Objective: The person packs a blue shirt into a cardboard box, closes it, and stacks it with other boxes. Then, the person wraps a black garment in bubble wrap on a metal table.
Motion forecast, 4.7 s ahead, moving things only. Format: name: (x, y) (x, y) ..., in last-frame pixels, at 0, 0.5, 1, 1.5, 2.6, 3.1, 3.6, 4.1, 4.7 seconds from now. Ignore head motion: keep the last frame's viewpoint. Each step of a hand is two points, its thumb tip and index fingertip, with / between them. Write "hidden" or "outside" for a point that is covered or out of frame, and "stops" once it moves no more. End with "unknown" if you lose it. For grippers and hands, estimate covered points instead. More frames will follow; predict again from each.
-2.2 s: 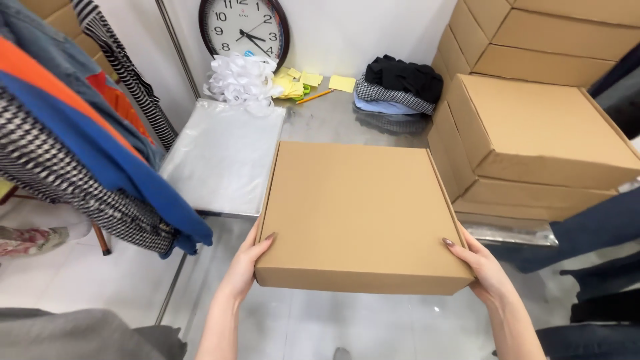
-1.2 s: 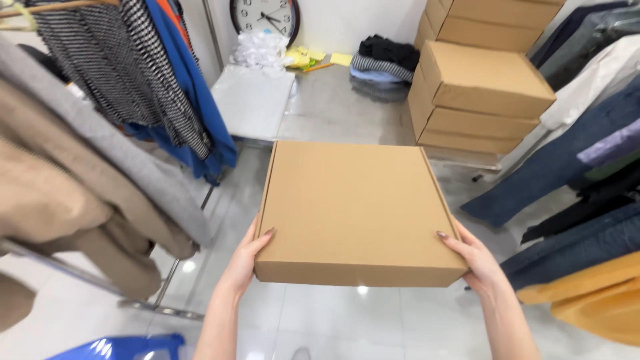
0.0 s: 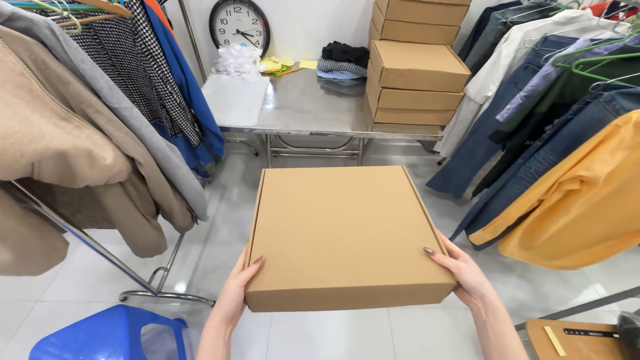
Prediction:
closed brown cardboard box: (345, 236) (428, 253) (503, 255) (505, 200) (450, 59) (433, 45) (428, 42) stops
left hand: (262, 258)/(260, 236) (373, 290)/(357, 262) (472, 287)/(441, 258) (476, 209)/(449, 192) (416, 41)/(407, 42) (405, 20)/(406, 24) (401, 29)/(389, 30) (400, 32)/(387, 29) (407, 40)/(398, 30)
right hand: (427, 251)/(426, 228) (534, 269)/(518, 244) (623, 272)/(598, 249) (611, 214)/(594, 197) (506, 56)/(502, 53) (477, 40)/(474, 37) (470, 32)/(471, 30) (465, 37)/(468, 35) (456, 37)/(461, 31)

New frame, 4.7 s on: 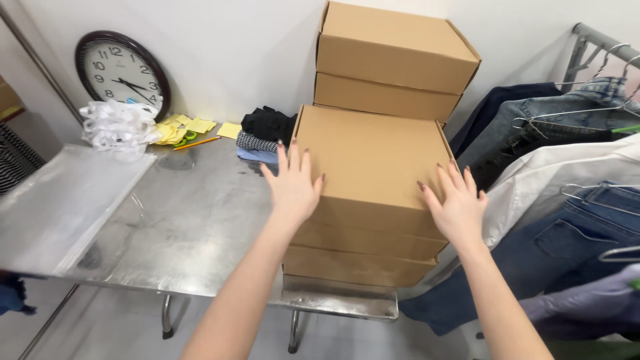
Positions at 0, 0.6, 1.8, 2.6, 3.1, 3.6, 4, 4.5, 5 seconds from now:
left hand: (321, 178)/(306, 153) (328, 329)/(306, 281) outside unknown
right hand: (424, 186)/(438, 168) (407, 337)/(431, 298) unknown

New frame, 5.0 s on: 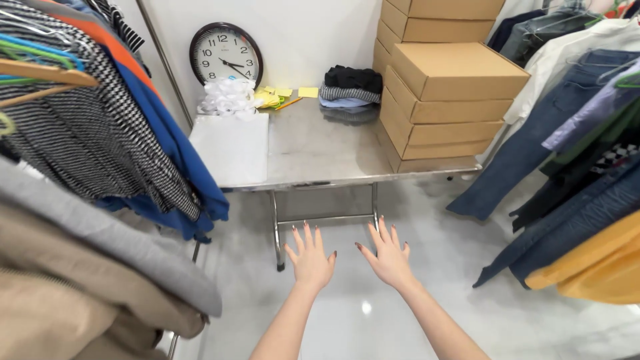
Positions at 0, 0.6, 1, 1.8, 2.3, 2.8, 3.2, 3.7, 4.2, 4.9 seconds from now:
clear plastic bag: (231, 148) (231, 148) (231, 148) (231, 148) (231, 148) (231, 148) (225, 146) (248, 130) (267, 140) (257, 120)
left hand: (334, 254)/(316, 231) (312, 173)/(298, 162) (292, 152)/(283, 145) (281, 132)/(272, 124) (262, 135)/(259, 130) (265, 135)/(259, 130) (260, 137)/(258, 131) (280, 121)/(279, 119) (301, 153)/(303, 145) (266, 133)/(262, 128)
right hand: (358, 244)/(370, 226) (334, 160)/(341, 149) (319, 131)/(329, 127) (312, 115)/(318, 111) (308, 122)/(314, 118) (308, 123)/(313, 117) (309, 124)/(313, 117) (311, 96)/(311, 106) (313, 118)/(312, 121) (299, 123)/(307, 116)

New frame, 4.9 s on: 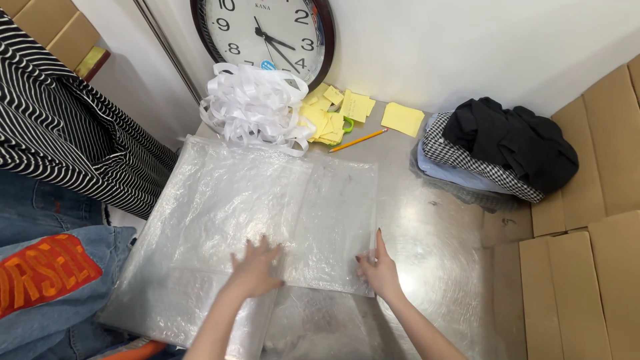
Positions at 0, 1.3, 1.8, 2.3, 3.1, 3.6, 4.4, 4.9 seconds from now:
clear plastic bag: (278, 222) (287, 215) (292, 210) (295, 205) (295, 205) (295, 204) (288, 211) (284, 214)
black garment: (511, 142) (511, 142) (511, 142) (507, 136) (509, 128) (512, 128) (563, 178) (447, 256)
left hand: (282, 285)/(282, 244) (347, 223)/(347, 233) (360, 231)/(356, 236) (359, 230)/(356, 238) (360, 231)/(356, 238) (361, 231)/(357, 238) (358, 231)/(353, 240) (357, 234)/(352, 243)
right hand: (359, 258)/(381, 230) (382, 252)/(374, 245) (486, 151)/(527, 112) (482, 142)/(505, 118) (483, 141)/(505, 105) (497, 130)/(511, 115) (573, 189)/(605, 174) (430, 270)/(437, 244)

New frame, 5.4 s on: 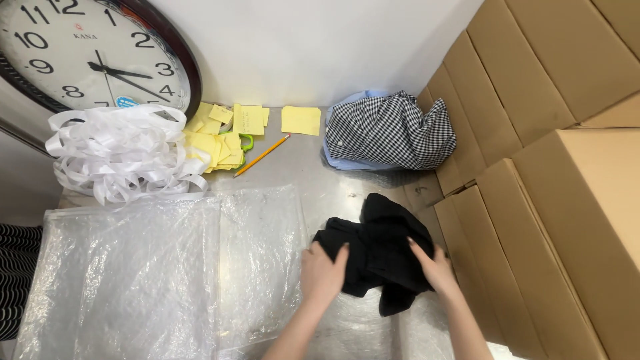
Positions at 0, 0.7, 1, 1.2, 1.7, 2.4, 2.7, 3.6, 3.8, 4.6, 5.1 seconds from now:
black garment: (380, 254) (387, 235) (380, 249) (380, 250) (380, 271) (384, 270) (386, 272) (383, 272) (382, 269) (347, 271) (345, 279)
left hand: (344, 244)/(320, 247) (366, 228)/(345, 220) (363, 249)/(338, 236) (363, 248)/(334, 235) (362, 262)/(342, 236) (323, 267)/(301, 268) (316, 280)/(304, 275) (303, 274)/(301, 278) (304, 269)/(303, 273) (294, 267)/(295, 279) (289, 246)/(290, 255)
right hand: (413, 241)/(437, 244) (410, 251)/(405, 237) (402, 245)/(423, 237) (400, 231)/(428, 199) (373, 257)/(364, 237) (391, 253)/(389, 242) (391, 255)/(388, 245) (389, 255)/(387, 245) (390, 253)/(388, 240) (327, 251)/(330, 235) (313, 262)/(320, 242)

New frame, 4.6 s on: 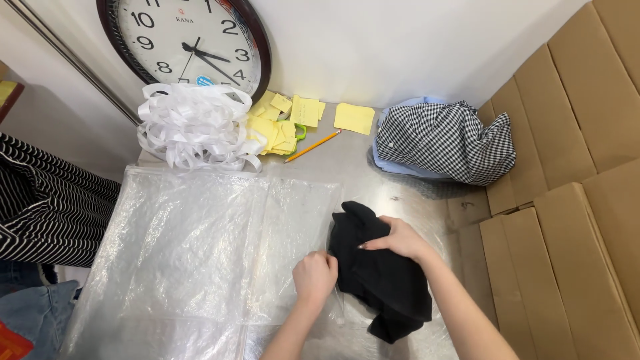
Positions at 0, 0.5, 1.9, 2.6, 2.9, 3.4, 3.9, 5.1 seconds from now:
clear plastic bag: (238, 255) (236, 252) (227, 253) (227, 253) (226, 254) (225, 252) (216, 256) (236, 261)
black garment: (380, 270) (376, 278) (299, 255) (306, 249) (305, 248) (275, 244) (278, 237) (286, 247)
left hand: (326, 258)/(324, 269) (325, 236)/(324, 245) (329, 271)/(326, 277) (320, 302)/(315, 311) (325, 307)/(322, 312) (332, 305)/(328, 305) (323, 255)/(315, 254) (330, 241)/(328, 237)
right hand: (363, 247)/(367, 232) (347, 255)/(356, 238) (294, 218)/(289, 204) (337, 290)/(338, 262) (343, 269)/(341, 262) (285, 283)/(285, 269) (322, 264)/(322, 218) (318, 276)/(321, 260)

